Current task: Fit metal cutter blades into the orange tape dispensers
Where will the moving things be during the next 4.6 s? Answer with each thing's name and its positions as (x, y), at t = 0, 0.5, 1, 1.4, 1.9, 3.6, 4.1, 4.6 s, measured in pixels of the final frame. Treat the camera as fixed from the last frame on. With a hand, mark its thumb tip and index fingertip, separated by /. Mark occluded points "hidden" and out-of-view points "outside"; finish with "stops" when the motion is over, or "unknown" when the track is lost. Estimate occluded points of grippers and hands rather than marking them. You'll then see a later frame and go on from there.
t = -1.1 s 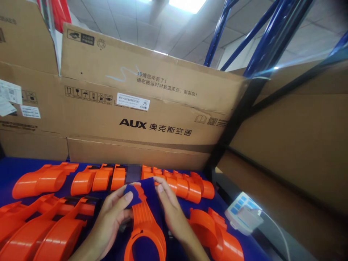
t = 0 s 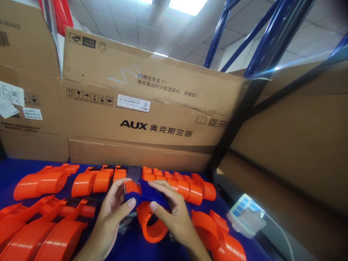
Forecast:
orange tape dispenser: (146, 210) (136, 199) (134, 192) (134, 192) (133, 192) (138, 190) (57, 164) (68, 170)
blue plastic side cover: (155, 196) (149, 200) (147, 205) (147, 206) (146, 206) (155, 182) (79, 157) (84, 162)
left hand: (136, 194)/(130, 178) (127, 200)/(126, 177) (135, 200)/(128, 183) (134, 200)/(126, 183) (133, 200)/(125, 184) (129, 202)/(128, 179) (60, 156)/(52, 159) (75, 167)/(67, 165)
right hand: (150, 202)/(149, 182) (145, 212)/(149, 184) (147, 211)/(150, 190) (147, 212)/(150, 190) (147, 212)/(150, 190) (177, 188)/(159, 175) (175, 186)/(155, 185) (171, 188)/(152, 189)

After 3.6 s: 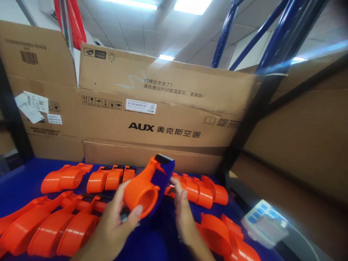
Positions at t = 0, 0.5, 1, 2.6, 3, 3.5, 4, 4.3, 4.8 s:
orange tape dispenser: (146, 187) (76, 162) (84, 168) (81, 179) stops
orange tape dispenser: (71, 178) (71, 178) hidden hidden (88, 150) (158, 226) (155, 226) (126, 216) (128, 218)
blue plastic side cover: (162, 181) (93, 157) (97, 162) hidden hidden hidden hidden hidden hidden
left hand: (138, 199)/(137, 178) (77, 156)/(70, 159) (90, 166)/(83, 164) unknown
right hand: (184, 189)/(167, 176) (183, 187)/(163, 185) (178, 188)/(160, 189) (174, 191)/(157, 195) (168, 190)/(157, 195) (167, 183)/(163, 175) (160, 187)/(156, 188) (151, 201)/(148, 201) (138, 222)/(136, 217)

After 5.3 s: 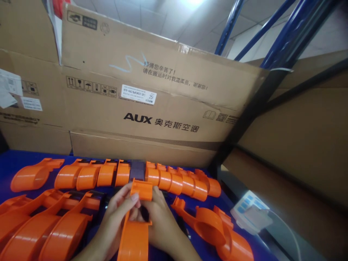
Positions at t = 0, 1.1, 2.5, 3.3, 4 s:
orange tape dispenser: (136, 226) (135, 222) (142, 224) (125, 220) (129, 220)
metal cutter blade: hidden (158, 183) (145, 184) (136, 173) (138, 175)
left hand: (139, 190)/(140, 191) (137, 184)/(136, 197) (145, 195)/(145, 190) (132, 181)/(129, 191) (134, 181)/(134, 189)
right hand: (140, 210)/(134, 207) (163, 182)/(161, 186) (153, 202)/(148, 179) (140, 208)/(135, 199) (146, 199)/(143, 201)

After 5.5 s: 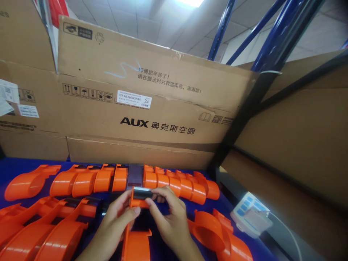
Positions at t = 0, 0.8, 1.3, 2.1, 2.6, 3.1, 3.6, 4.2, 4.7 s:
orange tape dispenser: (137, 232) (127, 231) (127, 232) (130, 232) (132, 233) (133, 234) stops
metal cutter blade: (142, 188) (135, 184) (135, 185) (137, 187) (139, 189) stops
black plastic insert: (142, 194) (134, 191) (134, 191) (136, 193) (138, 196) stops
small blue plastic cap: hidden hidden hidden (165, 203) (157, 201) (165, 203) (155, 205) (151, 204) (149, 204)
left hand: (141, 203)/(140, 190) (130, 197)/(132, 191) (132, 198)/(132, 189) (135, 199)/(134, 191) (138, 200)/(136, 190) (138, 200)/(137, 190) stops
right hand: (150, 198)/(150, 192) (143, 224)/(147, 220) (141, 220)/(145, 219) (159, 196)/(162, 196) (155, 195)/(151, 186) (158, 195)/(158, 196) (151, 203)/(156, 210) (152, 210)/(155, 213) (151, 209)/(154, 213)

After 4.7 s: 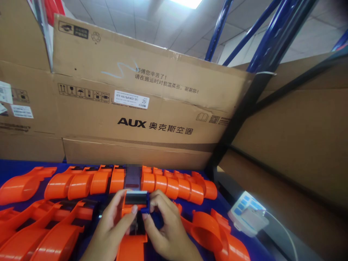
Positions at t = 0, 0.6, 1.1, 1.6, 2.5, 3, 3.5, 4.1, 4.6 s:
orange tape dispenser: (132, 236) (134, 236) (133, 239) (131, 241) (122, 233) (129, 237) (134, 233) (141, 227) (146, 220)
small blue plastic cap: (147, 205) (149, 206) (140, 213) (137, 210) (119, 195) (122, 199) (125, 200) (127, 202) (131, 210)
blue plastic side cover: hidden hidden hidden hidden hidden (156, 207) (154, 201) (154, 197) (154, 203)
left hand: (137, 203)/(137, 193) (143, 209)/(143, 185) (142, 211)/(147, 191) (139, 206)/(142, 190) (120, 194)/(132, 187) (124, 194)/(132, 186) (127, 193)/(130, 184) (127, 195)/(130, 183) (134, 205)/(128, 184)
right hand: (148, 210)/(151, 214) (155, 199)/(149, 184) (146, 209)/(148, 200) (147, 200)/(146, 200) (138, 225)/(132, 221) (155, 201)/(151, 201) (155, 191)/(148, 184) (156, 195)/(150, 179) (149, 210)/(147, 189)

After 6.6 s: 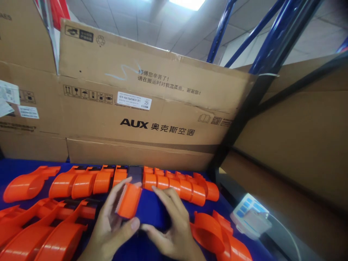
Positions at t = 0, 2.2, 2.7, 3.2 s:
orange tape dispenser: (130, 202) hidden (44, 183) (44, 183)
orange tape dispenser: (27, 186) (27, 186) (11, 186) (94, 184)
right hand: (146, 223)/(154, 186) (183, 186)/(158, 189) (181, 187)/(157, 192) (164, 187)/(155, 180)

